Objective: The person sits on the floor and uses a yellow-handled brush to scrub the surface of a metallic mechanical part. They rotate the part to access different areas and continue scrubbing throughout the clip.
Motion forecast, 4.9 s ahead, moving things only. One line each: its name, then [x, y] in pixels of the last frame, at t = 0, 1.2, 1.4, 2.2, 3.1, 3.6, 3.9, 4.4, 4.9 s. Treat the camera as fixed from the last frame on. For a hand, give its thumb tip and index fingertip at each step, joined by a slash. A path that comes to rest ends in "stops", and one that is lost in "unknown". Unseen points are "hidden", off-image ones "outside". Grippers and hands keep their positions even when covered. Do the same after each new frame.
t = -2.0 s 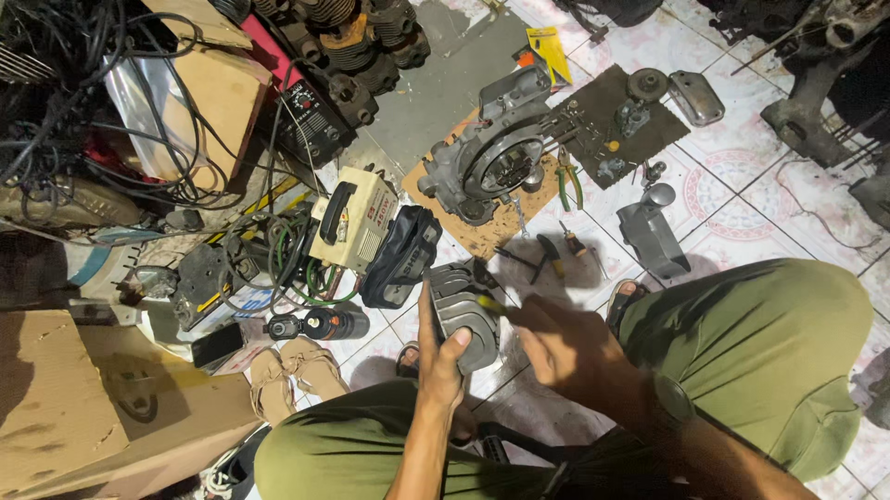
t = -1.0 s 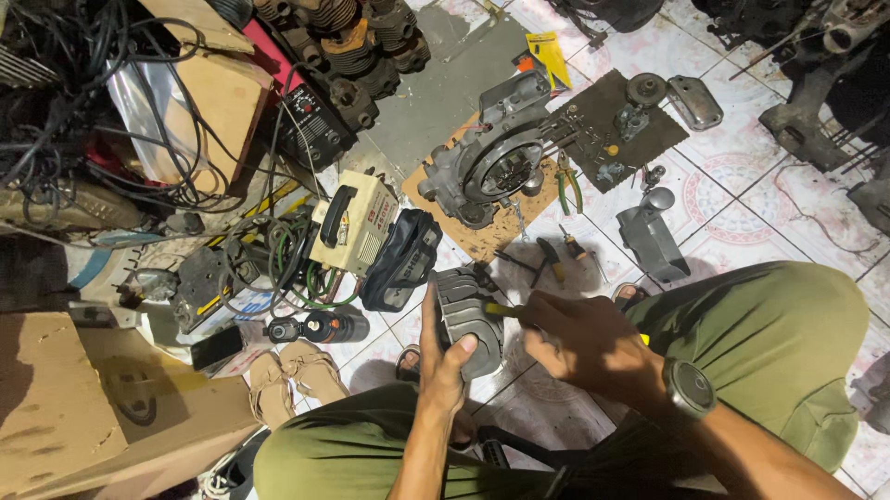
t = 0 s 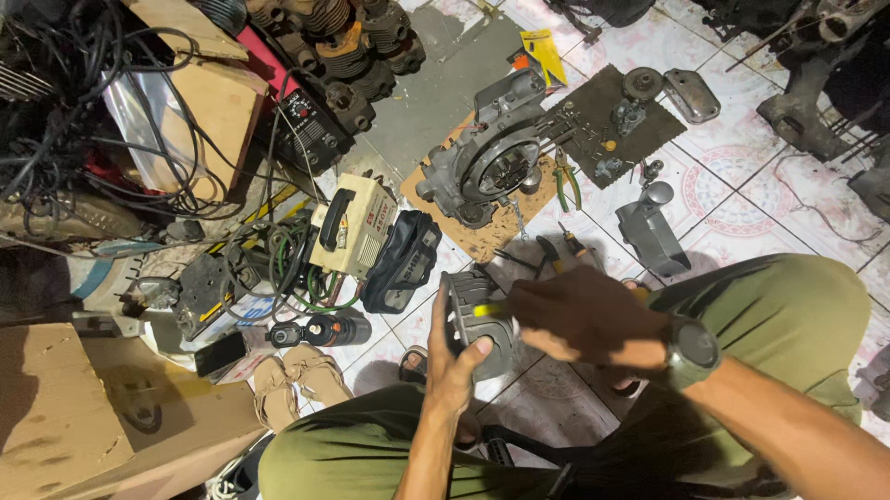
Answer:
right hand: [518, 332]/[511, 322] [527, 330]/[513, 306] [507, 337]/[506, 321] [518, 333]/[514, 314] [515, 340]/[509, 322] [518, 337]/[519, 322] [514, 334]/[514, 323] [534, 333]/[530, 314] [513, 336]/[513, 324]

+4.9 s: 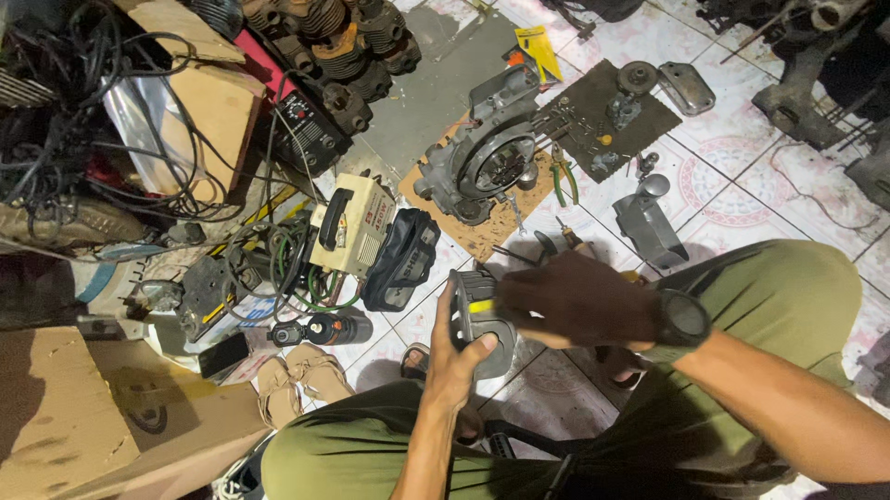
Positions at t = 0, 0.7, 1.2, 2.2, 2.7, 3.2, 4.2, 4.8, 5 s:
right hand: [508, 327]/[507, 315] [510, 325]/[509, 314] [510, 310]/[510, 317] [510, 326]/[513, 314] [515, 324]/[513, 309] [510, 327]/[505, 317] [520, 325]/[529, 314] [525, 325]/[512, 308] [513, 331]/[508, 313]

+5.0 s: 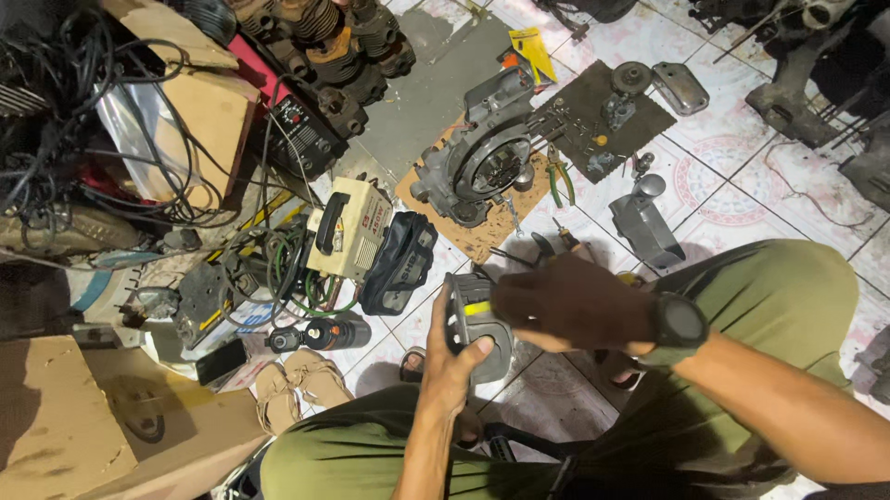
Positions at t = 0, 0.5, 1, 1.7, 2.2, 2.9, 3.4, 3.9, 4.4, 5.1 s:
yellow-handled brush: [487, 307] [494, 303] [493, 305] [486, 308] [497, 306] [499, 302] [494, 303] [489, 301] [506, 297] [506, 299]
right hand: [510, 333]/[506, 315] [514, 321]/[511, 308] [506, 330]/[499, 312] [510, 329]/[505, 319] [513, 331]/[499, 312] [516, 328]/[488, 309] [512, 322]/[493, 312] [509, 325]/[501, 311] [521, 319]/[506, 303] [523, 320]/[542, 316]

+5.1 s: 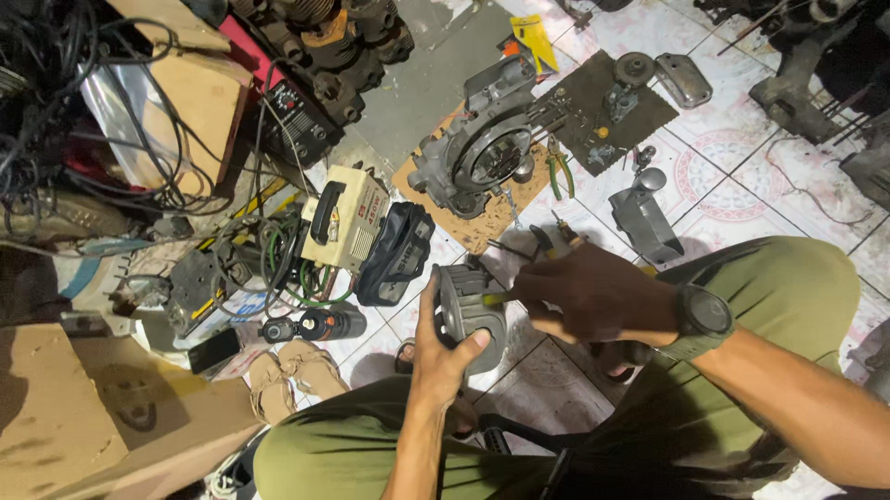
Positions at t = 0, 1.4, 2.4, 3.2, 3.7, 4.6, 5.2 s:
yellow-handled brush: [506, 296] [507, 303] [492, 309] [485, 307] [506, 304] [479, 307] [491, 294]
left hand: [485, 340]/[437, 281] [485, 352]/[434, 271] [488, 353]/[439, 273] [483, 351]/[432, 275] [482, 353]/[429, 272] [498, 359]/[448, 278] [467, 342]/[430, 273]
right hand: [523, 318]/[543, 314] [528, 311]/[526, 311] [509, 321]/[516, 329] [502, 318]/[505, 318] [525, 312]/[523, 313] [496, 315]/[504, 325] [505, 311]/[502, 306]

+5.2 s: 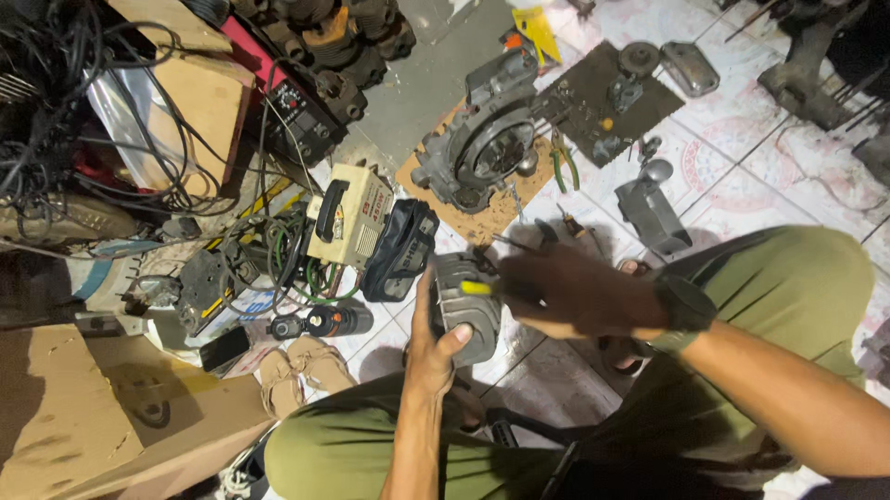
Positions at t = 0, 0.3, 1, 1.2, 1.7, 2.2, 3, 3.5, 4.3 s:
gray finned metal engine cylinder: [466, 307] [448, 302] [431, 301] [430, 301] [446, 303] [438, 302] [438, 306] [428, 304] [429, 303]
yellow-handled brush: [494, 290] [498, 299] [492, 314] [515, 300] [495, 275] [484, 296] [473, 307] [466, 305] [465, 303]
left hand: [471, 338]/[433, 270] [447, 333]/[417, 263] [410, 316]/[417, 294] [406, 330]/[430, 298] [450, 356]/[412, 264] [396, 326]/[431, 292] [413, 319]/[434, 302] [407, 318]/[428, 300] [398, 317]/[427, 307]
right hand: [508, 307]/[505, 301] [508, 318]/[510, 315] [488, 311]/[519, 314] [523, 325]/[528, 318] [515, 293]/[512, 300] [493, 315]/[487, 307] [476, 320]/[480, 319] [463, 321]/[467, 319] [463, 321]/[468, 322]

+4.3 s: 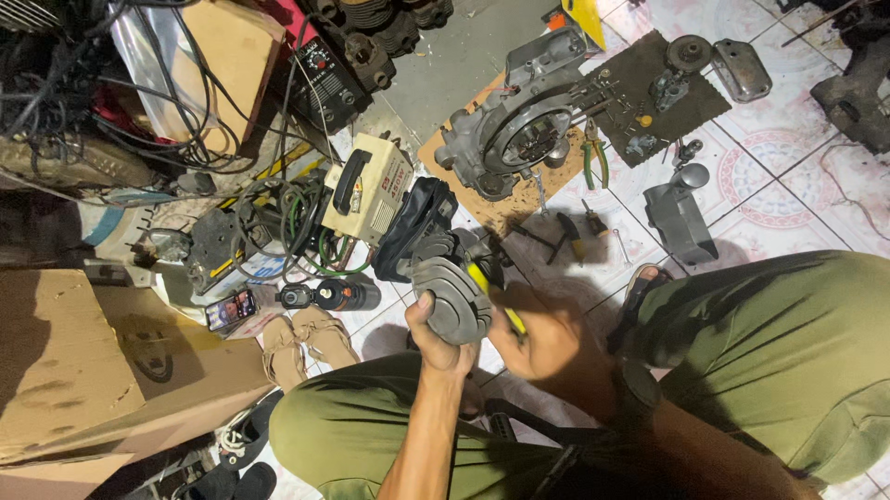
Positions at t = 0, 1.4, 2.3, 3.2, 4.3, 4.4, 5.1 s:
yellow-handled brush: [494, 294] [490, 296] [493, 289] [497, 293] [518, 304] [529, 299] [507, 304]
left hand: [419, 300]/[449, 292] [410, 298]/[441, 306] [423, 295]/[452, 287] [420, 296]/[451, 299] [399, 285]/[434, 285] [398, 285]/[434, 286] [410, 282]/[437, 267]
right hand: [490, 313]/[494, 314] [494, 321]/[495, 323] [492, 312]/[495, 306] [487, 305]/[497, 312] [516, 345]/[517, 337] [522, 342]/[524, 332] [508, 326]/[506, 319]

